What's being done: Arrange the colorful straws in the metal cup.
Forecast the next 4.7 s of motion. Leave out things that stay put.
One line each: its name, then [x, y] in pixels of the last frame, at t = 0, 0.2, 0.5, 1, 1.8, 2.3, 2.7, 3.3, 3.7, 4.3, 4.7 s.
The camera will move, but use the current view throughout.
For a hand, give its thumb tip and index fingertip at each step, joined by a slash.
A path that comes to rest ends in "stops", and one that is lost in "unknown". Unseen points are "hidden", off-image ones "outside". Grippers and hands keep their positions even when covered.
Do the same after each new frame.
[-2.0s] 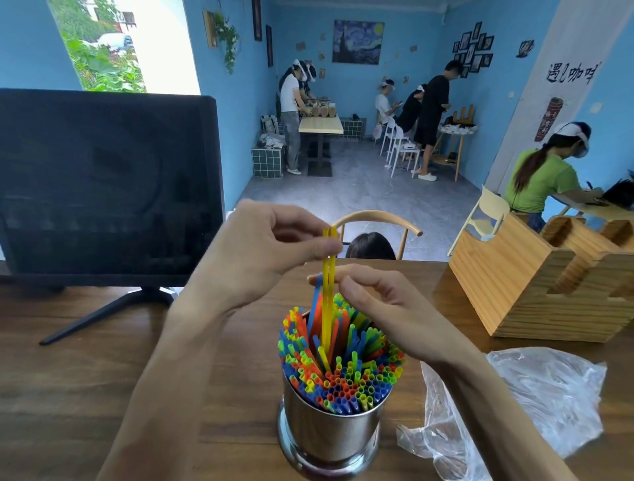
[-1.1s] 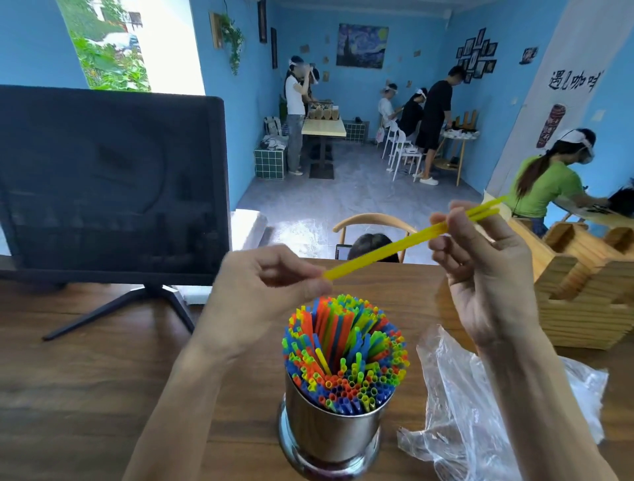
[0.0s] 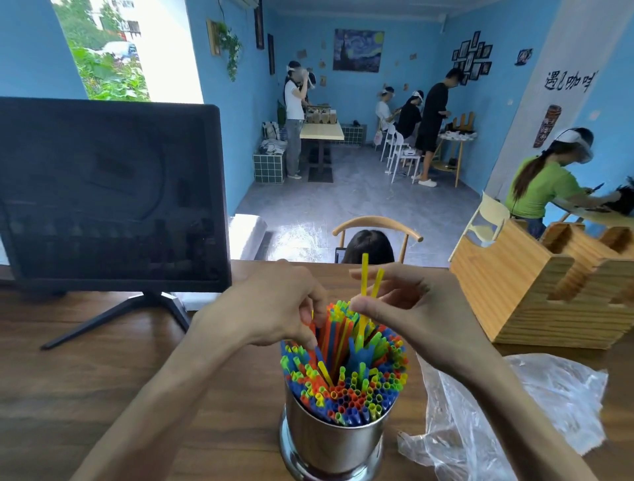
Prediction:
bunch of red and yellow straws: hidden hidden [315, 349] [329, 324] [345, 302] [339, 302] [333, 299] [331, 263] [332, 254] [343, 243] [387, 246]
left hand: [320, 346]/[317, 324] [320, 344]/[315, 330] [327, 331]/[326, 319] [342, 285]/[344, 260] [358, 257]/[355, 231] [354, 257]/[361, 230] [342, 247]/[344, 224] [314, 206]/[310, 186] [303, 191]/[297, 175] [308, 170]/[299, 150] [311, 256]/[301, 240]
right hand: [351, 304]/[350, 267] [342, 318]/[338, 265] [341, 310]/[340, 322] [315, 304]/[319, 310] [337, 282]/[332, 270] [338, 282]/[329, 277] [347, 276]/[331, 262] [365, 268]/[345, 253] [338, 288]/[342, 249] [372, 277]/[345, 277] [437, 249]/[421, 236]

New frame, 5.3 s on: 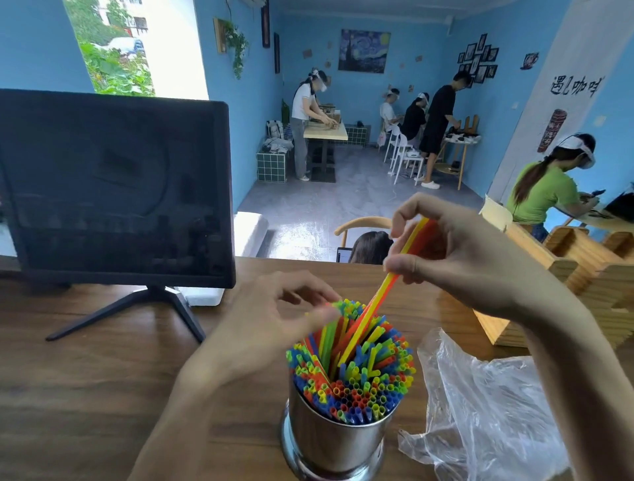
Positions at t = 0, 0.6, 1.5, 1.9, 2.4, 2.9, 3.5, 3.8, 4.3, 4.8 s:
bunch of red and yellow straws: [383, 290] [357, 344] hidden hidden hidden hidden hidden hidden hidden hidden
pair of green and yellow straws: hidden hidden [343, 211] [404, 235] [381, 283] hidden hidden hidden hidden hidden
blue straw: hidden hidden hidden hidden hidden [334, 304] [409, 232] [402, 260] hidden hidden
green straw: hidden hidden hidden hidden hidden hidden hidden hidden [324, 290] [339, 237]
left hand: [337, 308]/[338, 303] [348, 291]/[352, 306] [289, 135]/[285, 124] [336, 304]/[340, 282] [353, 295]/[344, 306] [354, 268]/[352, 277] [348, 287]/[362, 254] [345, 296]/[349, 294] [330, 237]/[333, 221] [293, 175]/[285, 165]
right hand: [385, 265]/[396, 239] [352, 311]/[351, 310] [383, 255]/[351, 293] [425, 209]/[412, 213] [369, 279]/[372, 260] [363, 300]/[353, 301] [430, 222]/[416, 211] [395, 261]/[446, 178] [369, 286]/[364, 279] [358, 284]/[337, 285]

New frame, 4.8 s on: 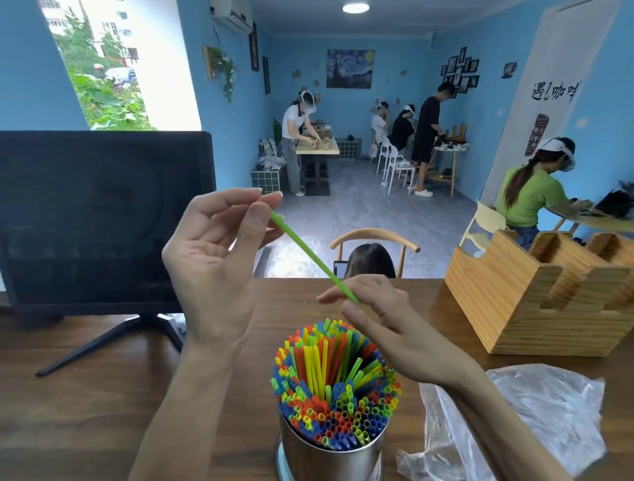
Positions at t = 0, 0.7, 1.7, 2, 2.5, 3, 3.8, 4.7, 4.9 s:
green straw: [317, 260] [409, 284] hidden hidden hidden hidden hidden hidden hidden
pair of red and yellow straws: hidden hidden [305, 317] [309, 298] [336, 295] [319, 298] [358, 305] hidden hidden
left hand: [264, 204]/[256, 196] [316, 322]/[321, 308] [311, 273]/[318, 258] [321, 236]/[319, 223] [304, 219]/[306, 209] [301, 207]/[289, 199] [345, 324]/[348, 326] [314, 317]/[325, 303] [298, 301]/[316, 300]
right hand: [341, 304]/[321, 306] [459, 235]/[439, 249] [331, 345]/[334, 339] [323, 309]/[312, 288] [369, 263]/[355, 272] [313, 320]/[319, 300] [369, 297]/[372, 274] [333, 341]/[341, 350] [350, 310]/[339, 310]

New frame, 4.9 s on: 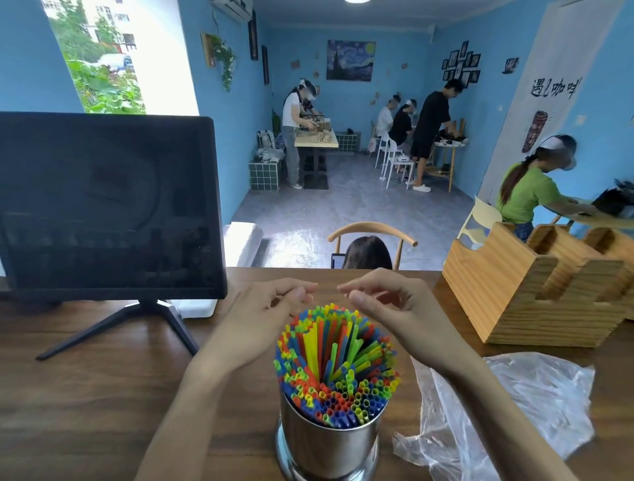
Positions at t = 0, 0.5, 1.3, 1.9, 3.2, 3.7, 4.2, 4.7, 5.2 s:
green straw: hidden hidden [318, 321] [316, 256] [346, 327] hidden hidden hidden hidden
blue straw: hidden hidden hidden hidden hidden [320, 289] [391, 249] [348, 319] hidden
left hand: [299, 287]/[317, 286] [331, 295]/[323, 303] [313, 311]/[309, 307] [303, 226]/[299, 214] [330, 313]/[330, 313] [319, 227]/[318, 222] [309, 285]/[299, 279] [313, 289]/[314, 298] [335, 300]/[334, 311]
right hand: [352, 295]/[340, 295] [338, 284]/[328, 295] [318, 303]/[323, 310] [336, 263]/[323, 267] [334, 316]/[337, 306] [335, 303]/[318, 288] [444, 227]/[417, 229] [349, 293]/[347, 290] [356, 285]/[342, 291]

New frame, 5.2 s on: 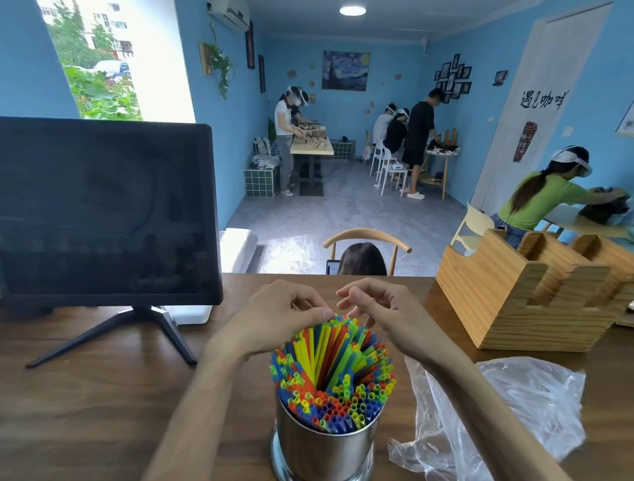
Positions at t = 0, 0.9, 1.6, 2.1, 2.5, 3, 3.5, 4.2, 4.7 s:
yellow straw: hidden hidden hidden hidden [361, 260] [275, 193] [283, 265] hidden hidden
left hand: [332, 305]/[331, 316] [312, 305]/[320, 310] [315, 313]/[318, 311] [320, 311]/[322, 304] [333, 309]/[335, 320] [249, 225]/[246, 226] [268, 249]/[262, 227] [321, 337]/[314, 332] [323, 335]/[319, 324]
right hand: [352, 290]/[338, 296] [342, 310]/[339, 311] [328, 321]/[326, 317] [325, 316]/[327, 319] [393, 202]/[395, 210] [341, 317]/[344, 309] [341, 296]/[332, 296] [338, 322]/[330, 323] [332, 321]/[328, 326]

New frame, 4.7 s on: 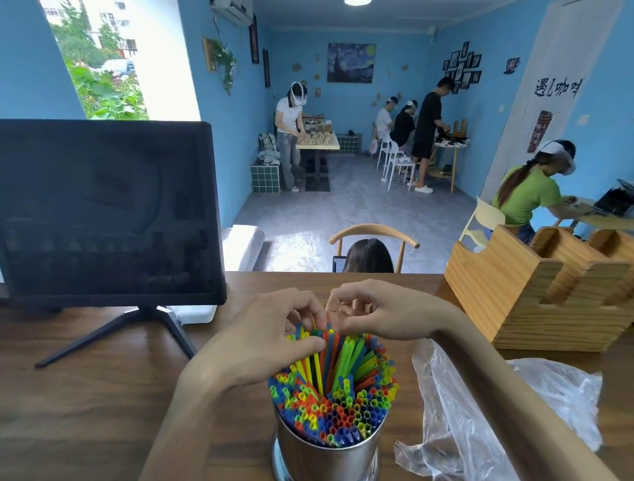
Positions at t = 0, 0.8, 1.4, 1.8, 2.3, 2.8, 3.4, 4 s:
yellow straw: hidden hidden hidden hidden hidden [332, 336] [369, 282] hidden
left hand: [326, 338]/[321, 326] [342, 338]/[327, 333] [320, 335]/[327, 332] [331, 343]/[335, 320] [336, 338]/[328, 334] [344, 289]/[364, 280] [278, 281]/[272, 273] [296, 323]/[292, 344]
right hand: [335, 323]/[331, 328] [355, 321]/[329, 333] [347, 352]/[336, 328] [353, 355]/[343, 329] [360, 354]/[347, 336] [350, 328]/[332, 309] [461, 305]/[435, 290] [328, 341]/[335, 355]

